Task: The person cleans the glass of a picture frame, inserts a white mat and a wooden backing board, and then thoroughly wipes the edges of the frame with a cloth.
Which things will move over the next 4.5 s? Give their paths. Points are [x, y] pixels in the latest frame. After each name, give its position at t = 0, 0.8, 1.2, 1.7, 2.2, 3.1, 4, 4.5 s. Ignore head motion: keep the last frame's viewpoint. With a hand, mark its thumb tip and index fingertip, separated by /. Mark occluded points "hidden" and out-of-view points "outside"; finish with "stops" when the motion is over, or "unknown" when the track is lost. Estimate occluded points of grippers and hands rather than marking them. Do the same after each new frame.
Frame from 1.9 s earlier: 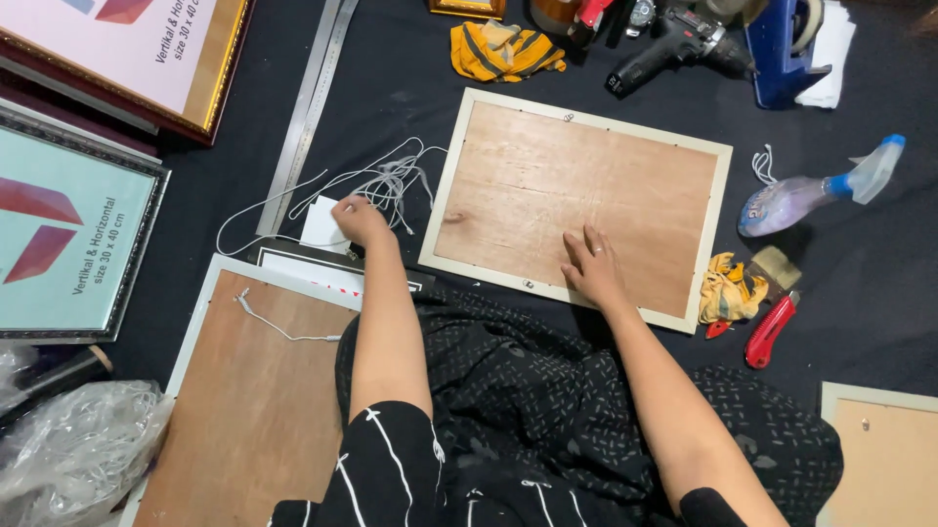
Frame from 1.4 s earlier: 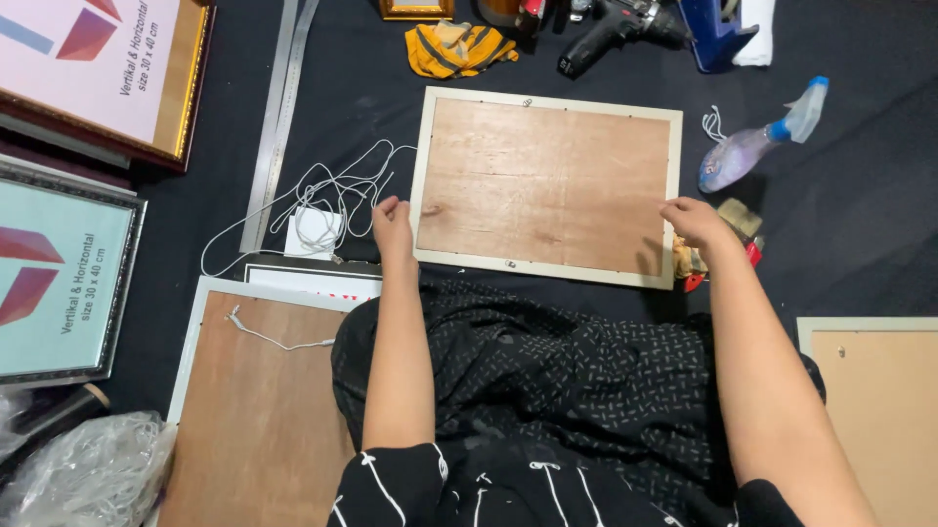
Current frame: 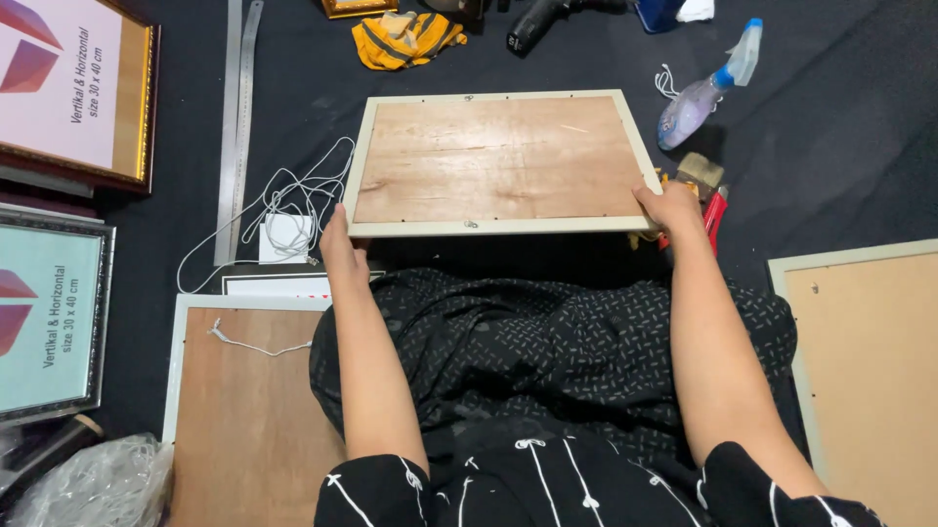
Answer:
pale yellow striped wiping cloth: [651, 220] [670, 197] [681, 164] [550, 206] [485, 249] [572, 209] [548, 212] [555, 227]
left hand: [344, 195]/[349, 201] [439, 214]/[468, 230] [448, 212]/[475, 217] [447, 206]/[487, 221] [452, 198]/[497, 210] [448, 204]/[483, 217] stops
right hand: [637, 189]/[658, 193] [644, 223]/[645, 205] [709, 167]/[700, 157] [540, 231]/[535, 217] [491, 258]/[486, 223] [589, 191]/[576, 181] [553, 232]/[552, 205] [569, 227]/[569, 219]

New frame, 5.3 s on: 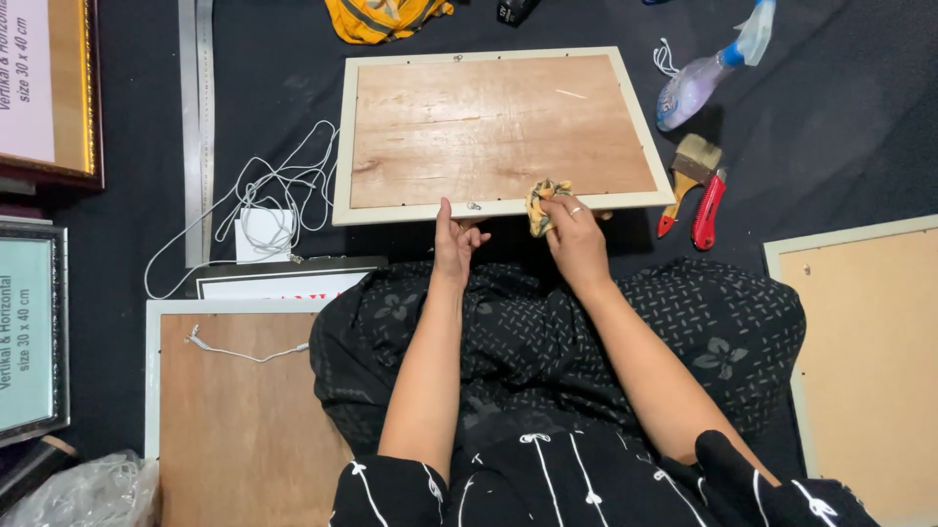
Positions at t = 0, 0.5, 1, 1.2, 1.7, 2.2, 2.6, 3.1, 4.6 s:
pale yellow striped wiping cloth: [548, 205] [631, 198] [654, 193] [624, 196] [500, 216] [510, 213] [591, 197] [650, 202] [479, 217]
left hand: [441, 198]/[476, 205] [438, 198]/[479, 204] [438, 200]/[478, 207] [439, 201]/[477, 206] [451, 199]/[500, 211] [441, 201]/[488, 211] [438, 196]/[483, 206] [430, 197]/[474, 205] [389, 226]/[432, 198]
right hand: [548, 224]/[540, 206] [649, 204]/[644, 195] [673, 201]/[669, 193] [627, 207]/[624, 201] [503, 229]/[491, 214] [514, 228]/[507, 213] [585, 211]/[583, 200] [662, 201]/[658, 194] [487, 228]/[476, 214]

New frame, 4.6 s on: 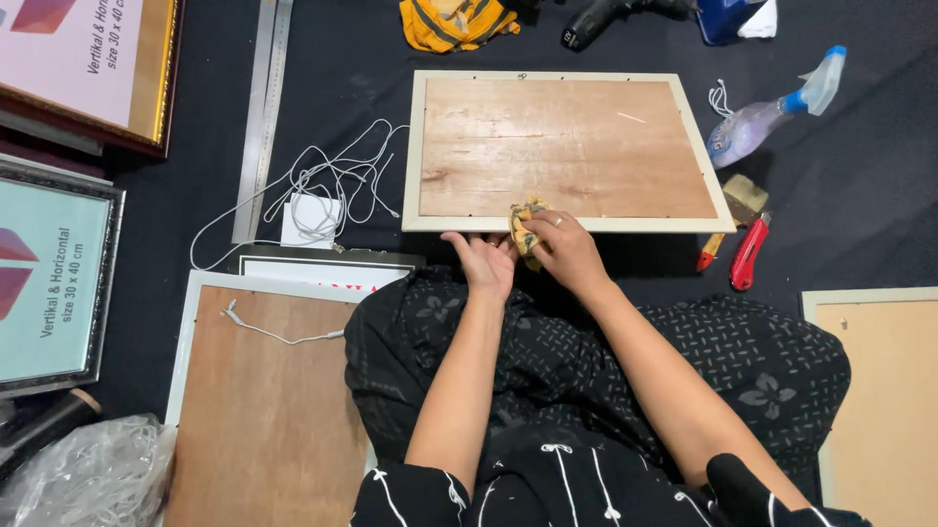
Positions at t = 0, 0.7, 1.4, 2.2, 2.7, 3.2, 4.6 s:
pale yellow striped wiping cloth: [526, 230] [480, 222] [432, 211] [434, 214] [462, 216] [488, 215] [636, 225]
left hand: [439, 227]/[480, 206] [430, 231]/[478, 202] [387, 250]/[442, 214] [418, 234]/[474, 196] [443, 232]/[466, 206] [426, 236]/[476, 204] [444, 212]/[479, 209]
right hand: [533, 242]/[524, 226] [491, 238]/[478, 223] [438, 223]/[418, 208] [434, 229]/[418, 212] [498, 232]/[485, 216] [517, 234]/[502, 216] [623, 234]/[619, 218]

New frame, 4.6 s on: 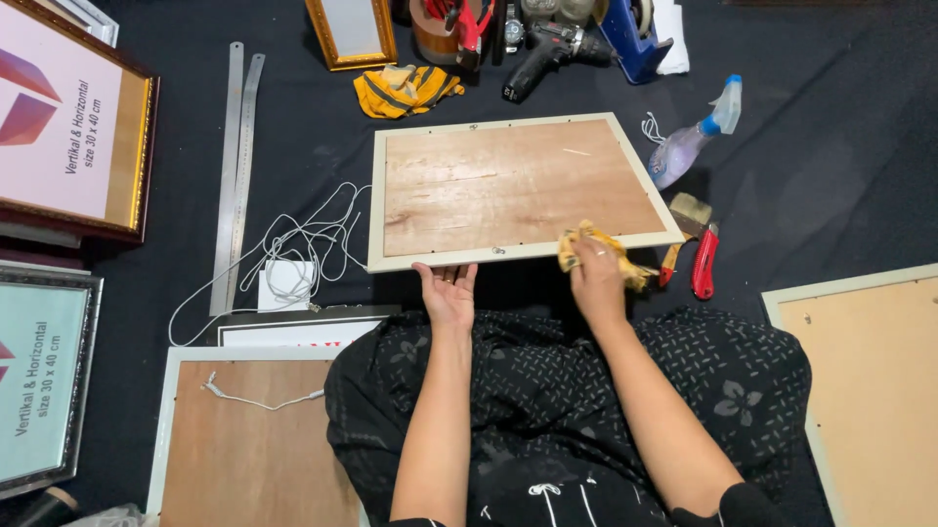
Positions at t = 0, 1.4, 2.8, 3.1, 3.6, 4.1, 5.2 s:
pale yellow striped wiping cloth: [589, 250] [656, 246] [425, 254] [408, 254] [497, 252] [587, 247] [659, 235]
left hand: [406, 260]/[441, 254] [401, 256]/[434, 253] [370, 281]/[420, 250] [379, 276]/[431, 243] [395, 270]/[445, 249] [396, 265]/[440, 253] [394, 265]/[437, 256]
right hand: [579, 261]/[573, 246] [654, 253]/[651, 245] [427, 285]/[415, 256] [398, 277]/[396, 251] [479, 259]/[466, 251] [586, 257]/[575, 241] [660, 246]/[655, 234]

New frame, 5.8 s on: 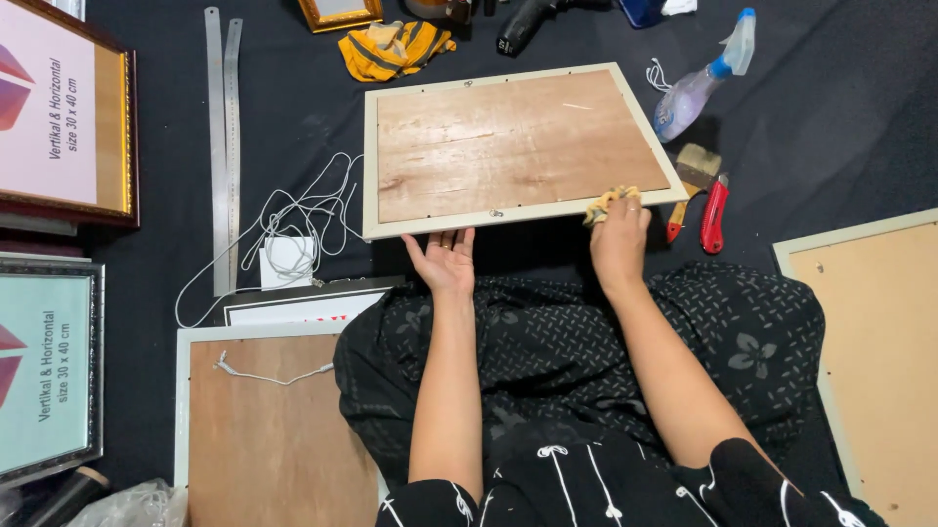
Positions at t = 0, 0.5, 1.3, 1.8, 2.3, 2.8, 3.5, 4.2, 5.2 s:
cream picture frame with wooden backing: [509, 148] [508, 148] [504, 149] [509, 143] [511, 146] [510, 150] [486, 164] [470, 182] [514, 158]
pale yellow striped wiping cloth: [610, 205] [555, 224] [448, 230] [410, 229] [564, 219] [671, 203] [600, 260] [592, 288] [618, 244]
left hand: [397, 233]/[436, 224] [397, 235]/[435, 226] [401, 245]/[431, 219] [403, 263]/[407, 212] [388, 245]/[443, 219] [395, 238]/[430, 223] [482, 214]/[448, 218] [485, 233]/[451, 221] [477, 206]/[457, 205]
right hand: [607, 222]/[614, 204] [567, 224]/[564, 212] [450, 241]/[436, 234] [407, 245]/[389, 233] [573, 219]/[562, 218] [683, 175]/[681, 175] [622, 207]/[625, 221] [594, 213]/[595, 231] [649, 183]/[632, 198]

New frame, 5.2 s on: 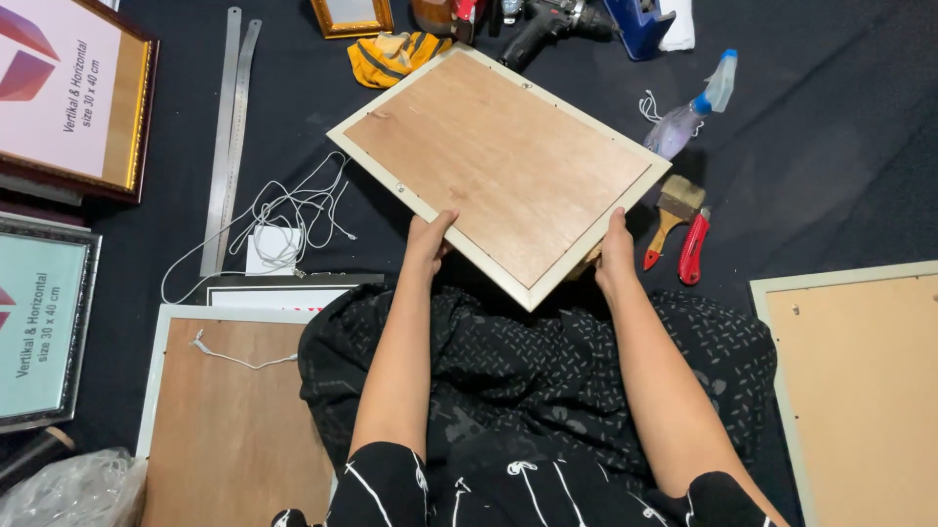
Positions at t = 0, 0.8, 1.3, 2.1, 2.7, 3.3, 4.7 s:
cream picture frame with wooden backing: [495, 168] [495, 163] [494, 164] [464, 160] stops
pale yellow striped wiping cloth: [588, 261] [569, 253] [582, 253] [511, 272] [510, 274] [530, 265] [566, 247]
left hand: [457, 212]/[440, 209] [470, 236]/[466, 242] [464, 256]/[475, 254] [451, 249]/[474, 253] [440, 239]/[463, 243] [433, 241]/[449, 255] [434, 260]/[454, 266]
right hand: [620, 203]/[607, 218] [599, 194]/[591, 205] [600, 207]/[600, 215] [487, 292]/[487, 286] [513, 289]/[501, 275] [553, 261]/[537, 247] [573, 184]/[583, 199]

